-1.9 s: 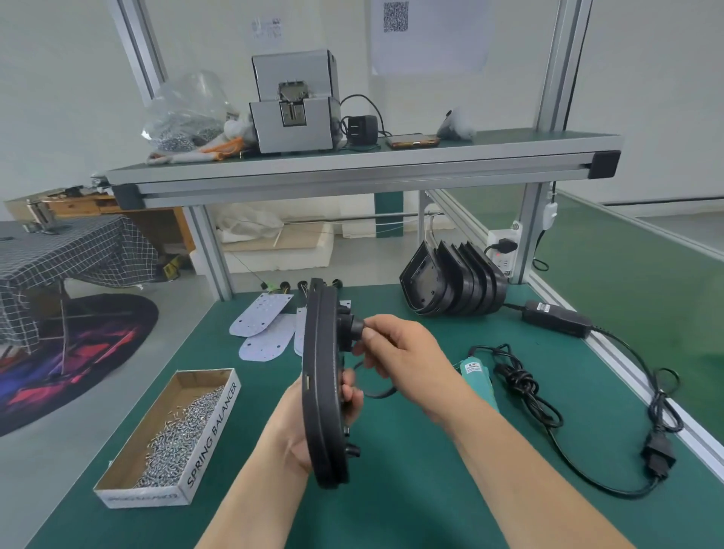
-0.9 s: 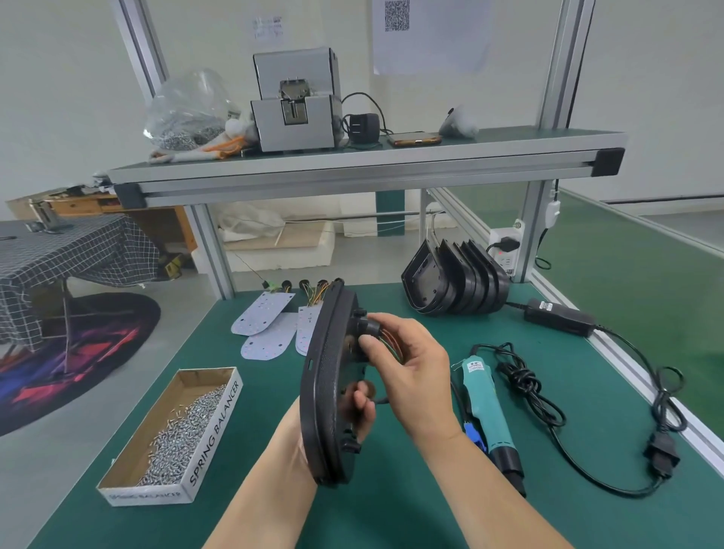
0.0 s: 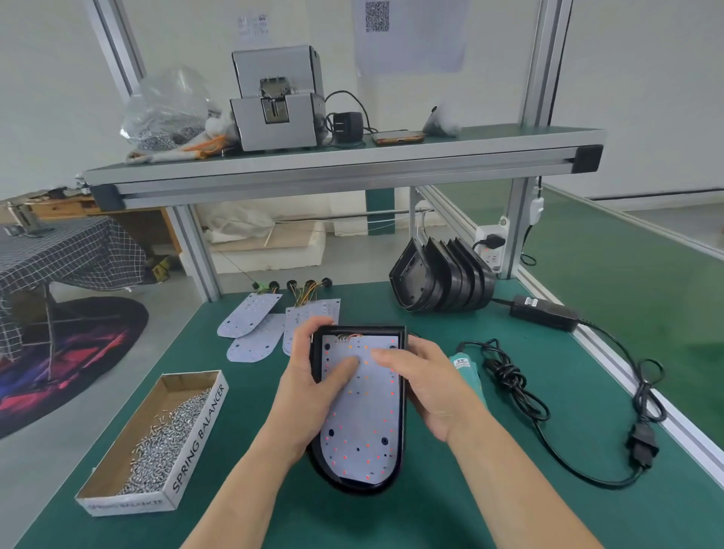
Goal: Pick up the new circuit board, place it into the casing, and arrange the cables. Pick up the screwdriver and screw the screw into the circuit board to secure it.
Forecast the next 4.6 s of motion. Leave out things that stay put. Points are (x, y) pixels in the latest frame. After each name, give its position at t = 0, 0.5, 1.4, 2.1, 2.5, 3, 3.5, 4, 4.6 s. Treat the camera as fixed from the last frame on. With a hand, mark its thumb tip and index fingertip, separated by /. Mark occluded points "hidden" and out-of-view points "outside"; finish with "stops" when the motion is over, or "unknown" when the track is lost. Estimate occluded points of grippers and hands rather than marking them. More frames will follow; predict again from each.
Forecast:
black casing with LED board and cable: (359, 408) (364, 420) stops
teal electric screwdriver: (471, 380) (471, 380) (471, 380) (471, 380) (471, 380) (471, 380) (471, 380) (448, 401) (429, 319)
left hand: (354, 360)/(335, 319) (357, 371)/(340, 335) (182, 419)/(186, 412) (177, 402)/(174, 394) (150, 394)/(146, 394) (327, 383)/(339, 372) (380, 399)/(377, 395) (382, 404)/(383, 403) (375, 394)/(379, 400)
right hand: (371, 354)/(359, 348) (375, 370)/(371, 359) (386, 409)/(394, 415) (387, 407)/(396, 415) (387, 409)/(397, 420) (387, 410)/(401, 419) (405, 384)/(417, 387) (464, 384)/(475, 400) (436, 298)/(444, 304)

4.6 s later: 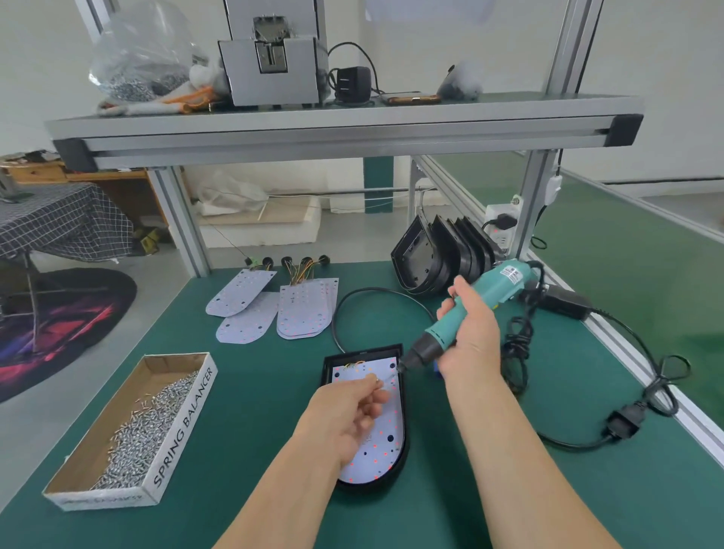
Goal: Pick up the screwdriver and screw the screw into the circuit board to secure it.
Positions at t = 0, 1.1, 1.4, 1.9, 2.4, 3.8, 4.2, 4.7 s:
black casing with LED board and cable: (369, 417) (369, 417) (369, 417) (376, 408) (377, 409) (384, 419) stops
teal electric screwdriver: (468, 311) (468, 302) (463, 313) (485, 275) (466, 286) (520, 327) (533, 339) (546, 346)
left hand: (377, 383)/(382, 390) (374, 385)/(380, 389) (379, 388)/(382, 387) (395, 401)/(397, 374) (392, 404)/(396, 372) (379, 406)/(389, 397) (382, 403)/(391, 407) (383, 403)/(405, 412)
right hand: (448, 281)/(456, 288) (446, 278)/(455, 294) (442, 289)/(451, 306) (454, 258)/(463, 276) (431, 277)/(442, 300) (505, 297)/(500, 319) (511, 306)/(507, 330) (522, 312)/(519, 335)

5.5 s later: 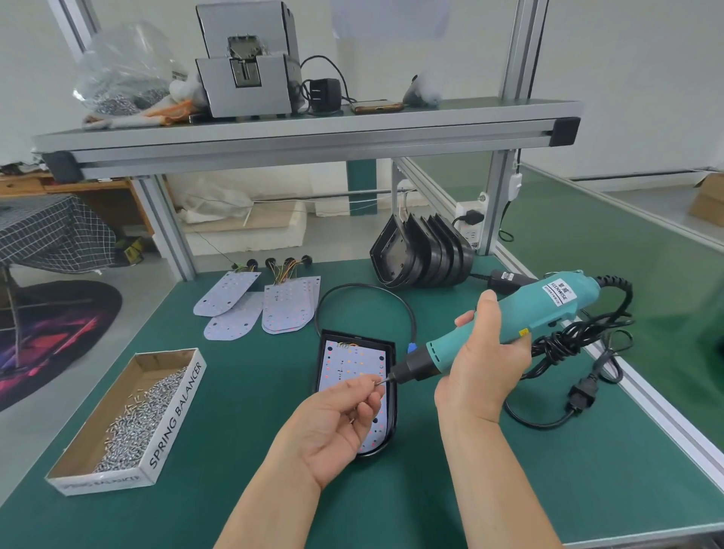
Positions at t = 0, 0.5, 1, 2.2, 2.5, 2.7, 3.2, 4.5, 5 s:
teal electric screwdriver: (503, 323) (509, 323) (513, 318) (443, 320) (421, 323) (417, 324) (406, 323) (460, 315) (462, 294)
handful of small screws: (358, 410) (369, 413) (362, 413) hidden hidden hidden hidden hidden (334, 373)
left hand: (376, 389)/(383, 387) (383, 397)/(395, 392) (375, 390)/(383, 385) (335, 363)/(304, 397) (344, 401)/(324, 409) (344, 401)/(329, 412) (345, 399)/(326, 412) (294, 382)/(303, 370) (329, 382)/(341, 372)
right hand: (487, 294)/(488, 313) (494, 294)/(493, 314) (495, 290)/(494, 309) (417, 303)/(421, 318) (390, 314)/(397, 328) (387, 316)/(394, 328) (372, 320)/(381, 331) (440, 293)/(445, 304) (441, 270)/(446, 281)

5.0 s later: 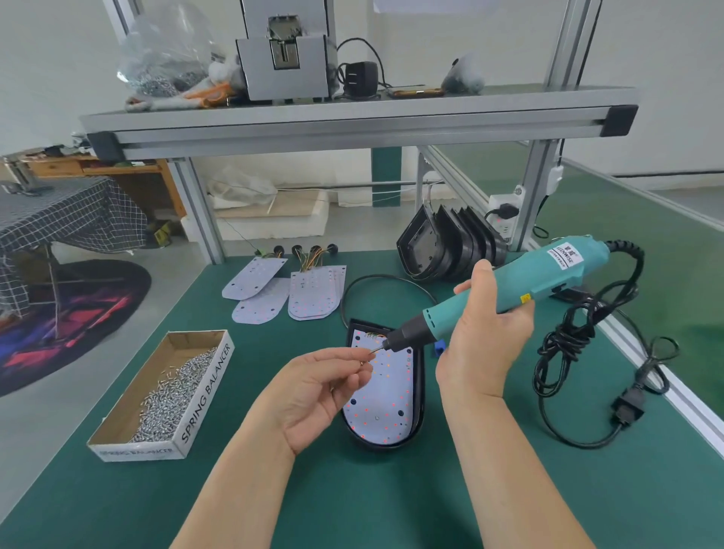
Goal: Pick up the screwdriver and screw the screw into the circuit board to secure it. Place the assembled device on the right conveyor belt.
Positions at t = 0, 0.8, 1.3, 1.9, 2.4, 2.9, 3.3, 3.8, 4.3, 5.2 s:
teal electric screwdriver: (503, 289) (505, 293) (506, 301) (507, 300) (503, 276) (417, 248) (412, 250) (400, 252) (459, 232) (540, 351)
handful of small screws: (363, 362) (378, 364) (378, 366) (379, 366) hidden hidden hidden hidden hidden hidden
left hand: (358, 372)/(371, 362) (370, 373)/(383, 361) (371, 373)/(379, 351) (374, 369)/(381, 355) (330, 335)/(335, 351) (374, 362)/(364, 368) (372, 362)/(360, 380) (372, 365)/(361, 378) (373, 365)/(365, 375) (369, 370)/(360, 385)
right hand: (482, 263)/(487, 275) (483, 269)/(487, 283) (486, 276)/(489, 292) (486, 278)/(489, 294) (483, 258)/(487, 272) (395, 249)/(407, 260) (390, 255)/(402, 263) (377, 258)/(391, 268) (436, 226)/(447, 234) (440, 335)/(442, 329)

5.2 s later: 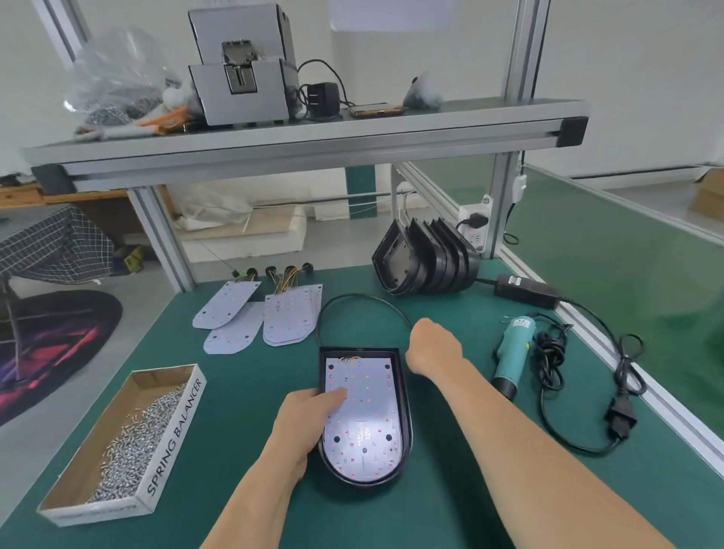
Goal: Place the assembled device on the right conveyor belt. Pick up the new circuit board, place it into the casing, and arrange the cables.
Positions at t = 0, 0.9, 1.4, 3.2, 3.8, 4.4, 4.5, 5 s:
black casing with LED board and cable: (364, 415) (405, 366) hidden outside hidden hidden hidden hidden
left hand: (347, 396)/(340, 412) (311, 382)/(343, 418) unknown
right hand: (419, 350)/(420, 344) (446, 363)/(446, 340) unknown

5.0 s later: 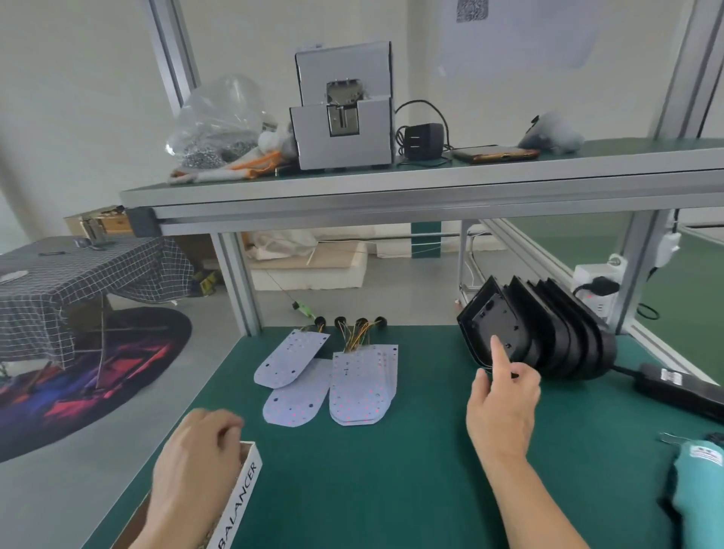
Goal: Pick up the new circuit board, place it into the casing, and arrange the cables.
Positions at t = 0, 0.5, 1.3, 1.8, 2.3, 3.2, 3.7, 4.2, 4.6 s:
white LED circuit board with cable: (291, 358) (299, 351) (268, 339) (285, 283) (299, 288) (371, 336) (445, 491) (389, 318) (317, 481)
empty black plastic casing: (492, 326) (492, 325) (475, 335) (478, 343) (454, 430) hidden hidden hidden hidden
left hand: (229, 429)/(248, 435) (322, 361)/(279, 329) (291, 334)/(278, 331) (291, 300)/(295, 274) (297, 347)/(316, 273) (296, 319)/(470, 306) (479, 477)/(492, 421) (376, 308)/(388, 282) (293, 445)/(338, 451)
right hand: (484, 373)/(497, 340) (497, 367)/(502, 361) (509, 374)/(513, 386) (512, 387)/(517, 392) (509, 443)/(522, 413) (504, 346)/(478, 361) (546, 293)/(548, 287) (438, 496)/(427, 511) (467, 410)/(454, 425)

